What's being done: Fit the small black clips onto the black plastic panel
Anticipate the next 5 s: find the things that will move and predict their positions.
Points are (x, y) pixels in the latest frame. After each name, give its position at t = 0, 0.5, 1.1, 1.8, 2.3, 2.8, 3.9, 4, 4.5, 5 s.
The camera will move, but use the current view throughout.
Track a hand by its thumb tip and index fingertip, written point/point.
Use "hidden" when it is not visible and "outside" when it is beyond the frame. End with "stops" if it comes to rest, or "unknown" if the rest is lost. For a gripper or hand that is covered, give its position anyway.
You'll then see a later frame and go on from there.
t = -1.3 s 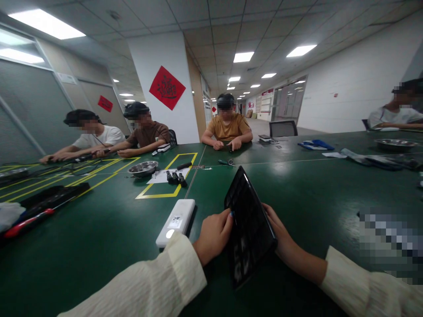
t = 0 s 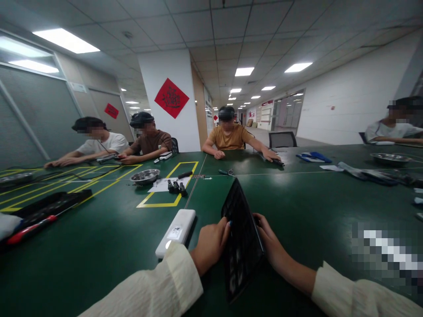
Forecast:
left hand: (229, 226)/(228, 231) (229, 229)/(229, 229) (228, 225)/(227, 245) (230, 228)/(230, 229) (225, 225)/(230, 230) (227, 222)/(230, 240) (229, 230)/(229, 228) (230, 231)/(229, 229) (229, 229)/(230, 230) (228, 224)/(229, 235)

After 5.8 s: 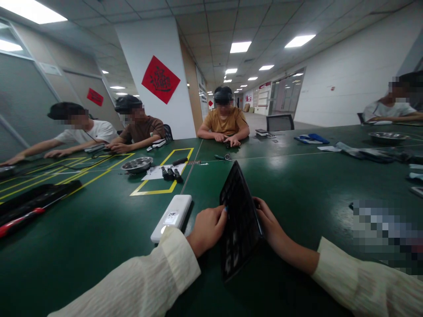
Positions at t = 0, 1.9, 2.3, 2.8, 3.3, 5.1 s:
glossy black plastic panel: (240, 220) (238, 201) (241, 217) (240, 218) (239, 212) (231, 212)
left hand: (226, 209)/(225, 221) (213, 258)/(234, 242) (220, 206)/(224, 204) (226, 213)/(227, 214) (226, 206)/(231, 213) (223, 214)/(226, 206)
right hand: (253, 206)/(249, 201) (253, 205)/(250, 200) (253, 205)/(249, 200) (253, 206)/(250, 200) (252, 198)/(251, 189) (245, 198)/(250, 180)

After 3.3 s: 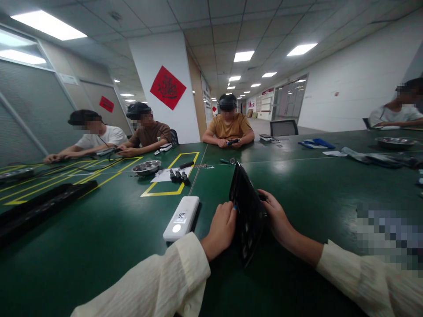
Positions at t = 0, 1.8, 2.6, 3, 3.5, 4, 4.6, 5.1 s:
glossy black plastic panel: (247, 213) (239, 213) (222, 230) (224, 224) (231, 216) (230, 216) (232, 218) (232, 210)
small black clip bracket: (262, 202) (259, 198) (223, 199) (223, 199) (232, 195) (227, 196) (232, 198) (227, 194)
left hand: (235, 207)/(239, 214) (231, 215)/(234, 208) (198, 185)/(201, 185) (194, 186)/(199, 186) (197, 187)/(201, 186) (198, 187)/(202, 186) (199, 189)/(204, 188) (200, 189)/(204, 189)
right hand: (259, 200)/(258, 191) (253, 199)/(257, 182) (218, 212)/(220, 183) (210, 282)/(205, 240) (235, 244)/(221, 225) (227, 252)/(219, 225) (234, 258)/(226, 230) (211, 254)/(210, 224)

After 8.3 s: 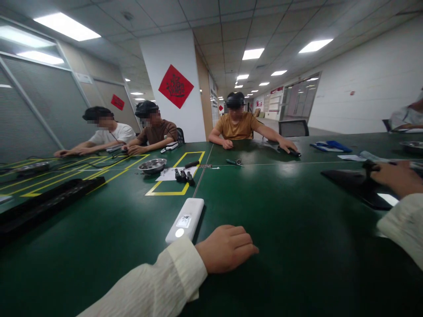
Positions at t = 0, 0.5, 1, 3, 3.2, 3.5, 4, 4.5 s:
glossy black plastic panel: hidden (360, 186) (384, 189) (354, 182) (353, 184) (357, 182) (366, 179) (345, 164)
small black clip bracket: hidden (371, 173) (321, 139) (216, 221) stops
left hand: (253, 254)/(257, 253) (252, 255)/(257, 253) (245, 247)/(250, 252) (251, 248)/(252, 248) (253, 249)/(250, 245) (252, 250)/(251, 248) (252, 255)/(246, 254) (249, 248)/(250, 252)

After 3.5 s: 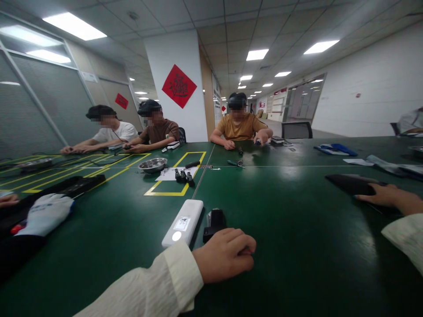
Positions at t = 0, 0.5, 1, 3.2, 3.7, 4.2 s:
glossy black plastic panel: (364, 188) (374, 185) (354, 169) (264, 227) stops
left hand: (252, 258)/(251, 255) (252, 263)/(246, 262) (249, 256)/(249, 260) (251, 276)/(258, 275) (249, 275)/(255, 274) (249, 279)/(251, 278)

